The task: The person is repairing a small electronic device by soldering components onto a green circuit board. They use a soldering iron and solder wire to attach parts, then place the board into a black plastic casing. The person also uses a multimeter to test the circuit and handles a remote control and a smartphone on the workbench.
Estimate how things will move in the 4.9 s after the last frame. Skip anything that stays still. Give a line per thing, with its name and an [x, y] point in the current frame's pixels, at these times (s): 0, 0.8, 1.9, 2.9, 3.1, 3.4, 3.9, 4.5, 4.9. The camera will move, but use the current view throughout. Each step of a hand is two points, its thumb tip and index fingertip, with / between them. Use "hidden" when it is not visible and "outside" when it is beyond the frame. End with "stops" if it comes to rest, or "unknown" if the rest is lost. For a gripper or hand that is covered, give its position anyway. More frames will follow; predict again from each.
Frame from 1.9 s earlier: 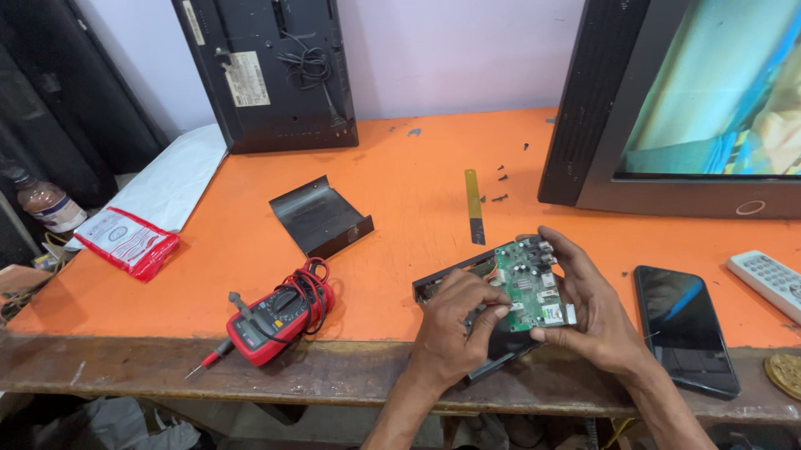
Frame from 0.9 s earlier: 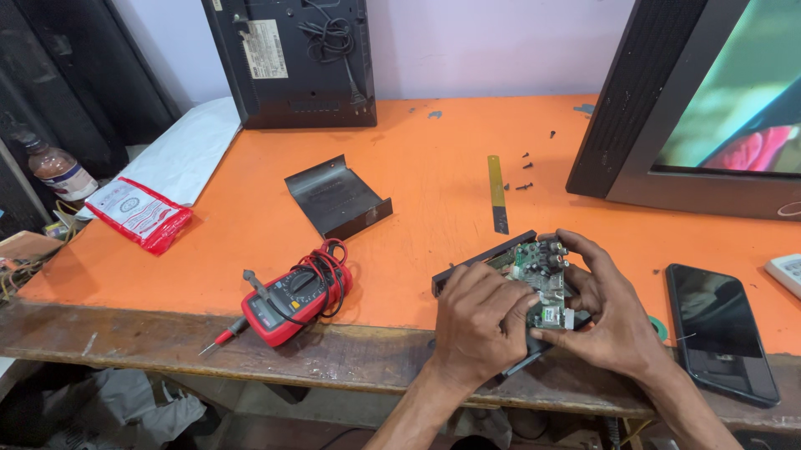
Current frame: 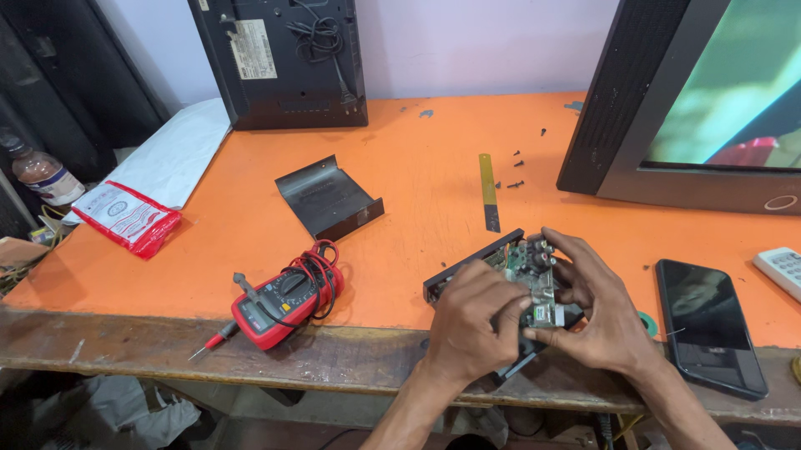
green circuit board: [531, 283] [535, 278] [537, 271] [548, 265] [550, 264] [542, 263] [556, 265] [560, 260] [559, 258]
black device casing with front panel: [489, 304] [489, 304] [494, 303] [498, 299] [500, 296] [498, 293] [500, 293] [503, 285] [502, 280]
left hand: [521, 295]/[520, 291] [433, 259]/[413, 232] [448, 272]/[441, 266] [448, 269]/[445, 259] [449, 269]/[447, 261] [447, 271]/[443, 262] [449, 273]/[445, 264] [449, 269]/[442, 255] [432, 263]/[437, 255]
right hand: [527, 331]/[548, 231] [528, 321]/[555, 225] [529, 317]/[562, 222] [540, 314]/[577, 215] [539, 310]/[584, 216] [528, 307]/[578, 220] [532, 306]/[590, 220] [535, 299]/[598, 220] [537, 297]/[593, 217]

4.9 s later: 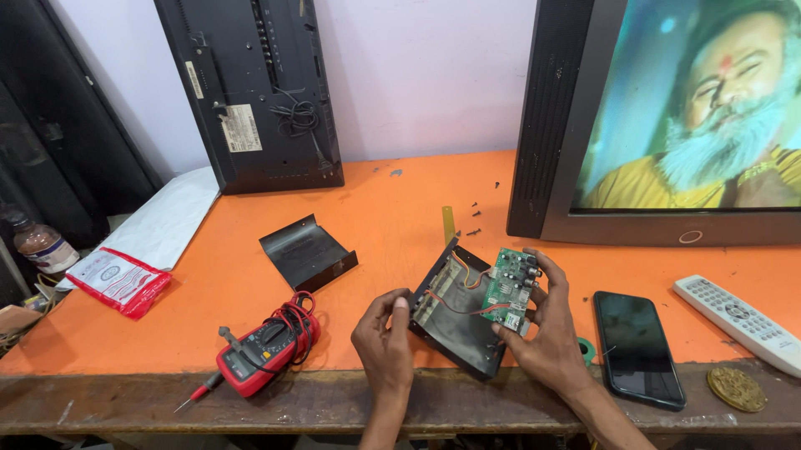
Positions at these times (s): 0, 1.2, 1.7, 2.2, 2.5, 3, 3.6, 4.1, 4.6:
green circuit board: [509, 290] [505, 292] [506, 291] [500, 288] [490, 281] [490, 280] [487, 279] stops
black device casing with front panel: [461, 312] [480, 330] [479, 333] [472, 333] [461, 328] stops
left hand: [402, 301]/[407, 294] [432, 309]/[425, 304] [440, 314]/[436, 316] [440, 316]/[426, 314] [436, 311]/[418, 309] [432, 310]/[415, 308] [422, 306]/[417, 306] stops
right hand: [495, 326]/[533, 254] [499, 335]/[526, 252] [501, 334]/[524, 251] [500, 332]/[516, 248] [494, 323]/[505, 242] [494, 319]/[501, 241] stops

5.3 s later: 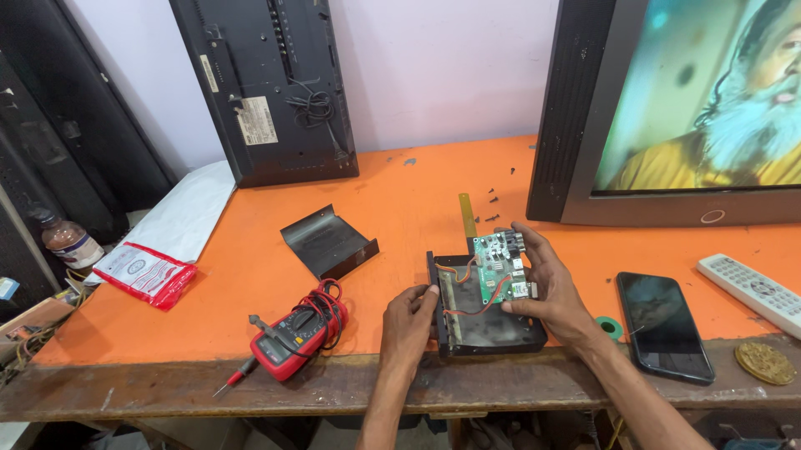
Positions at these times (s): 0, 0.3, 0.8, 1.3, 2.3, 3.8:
green circuit board: [499, 266] [499, 268] [498, 268] [498, 271] [487, 277] [489, 286]
left hand: [434, 288]/[436, 290] [433, 288]/[432, 288] [432, 288]/[433, 290] [431, 289]/[429, 289] [487, 320]/[477, 288] [480, 327]/[486, 295]
right hand: [502, 309]/[513, 226] [501, 311]/[512, 228] [499, 311]/[512, 228] [498, 315]/[511, 230] [488, 322]/[495, 238] [483, 335]/[494, 242]

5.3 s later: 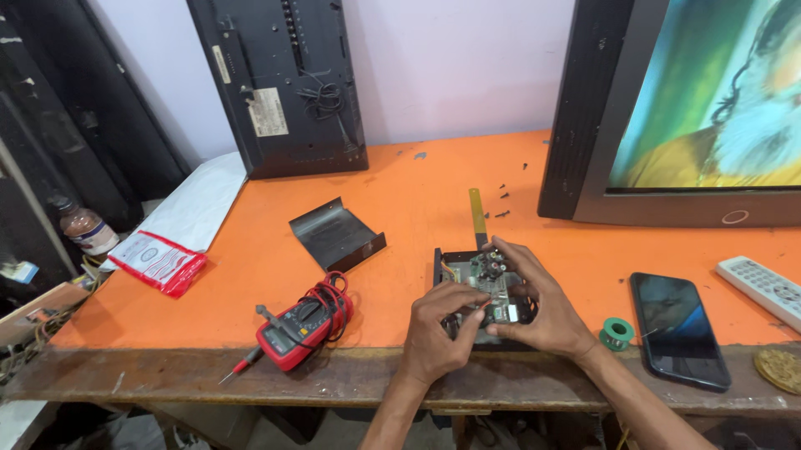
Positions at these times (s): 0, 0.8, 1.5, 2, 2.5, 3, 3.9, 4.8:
green circuit board: [496, 289] [491, 295] [490, 291] [490, 279] [474, 274] [468, 270] [469, 267] [472, 304]
left hand: [478, 315]/[484, 297] [481, 313]/[483, 306] [481, 312]/[483, 304] [479, 319]/[472, 265] [455, 295]/[443, 254] [439, 271]/[434, 247] [436, 263]/[433, 246] [434, 294]/[433, 278]
right hand: [486, 333]/[495, 240] [487, 345]/[491, 242] [484, 343]/[494, 238] [479, 320]/[511, 230] [490, 297]/[506, 231] [497, 284]/[495, 244] [502, 283]/[495, 239] [509, 322]/[504, 280]

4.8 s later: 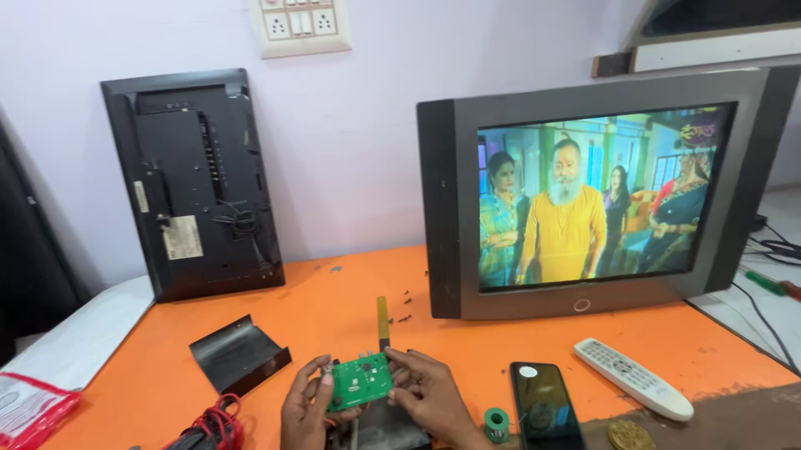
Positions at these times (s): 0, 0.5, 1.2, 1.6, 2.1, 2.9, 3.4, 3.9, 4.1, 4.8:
green circuit board: [360, 381] [348, 340] stops
left hand: [325, 378]/[326, 361] [327, 348]/[318, 319] [334, 369]/[318, 319] [335, 367]/[319, 319] [336, 367]/[319, 319] [334, 366]/[318, 320] [336, 367]/[320, 319] [335, 368]/[320, 319] [334, 368]/[320, 320] [327, 349]/[316, 318]
right hand: [392, 392]/[384, 352] [384, 347]/[376, 308] stops

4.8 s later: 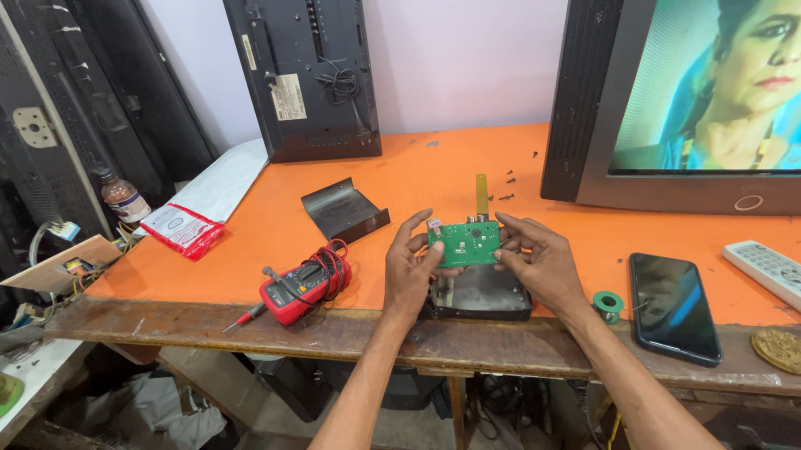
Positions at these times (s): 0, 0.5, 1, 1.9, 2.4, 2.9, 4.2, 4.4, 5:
left hand: [440, 244]/[431, 213] [433, 235]/[434, 219] [447, 256]/[446, 233] [447, 266]/[450, 242] [456, 271]/[442, 225] [455, 270]/[447, 230] stops
right hand: [497, 254]/[496, 214] [499, 253]/[496, 215] [503, 247]/[510, 226] [516, 235]/[513, 230] [506, 241]/[503, 216] [506, 241]/[502, 210] [506, 242]/[502, 208] [506, 243]/[502, 209] [506, 242]/[499, 216]

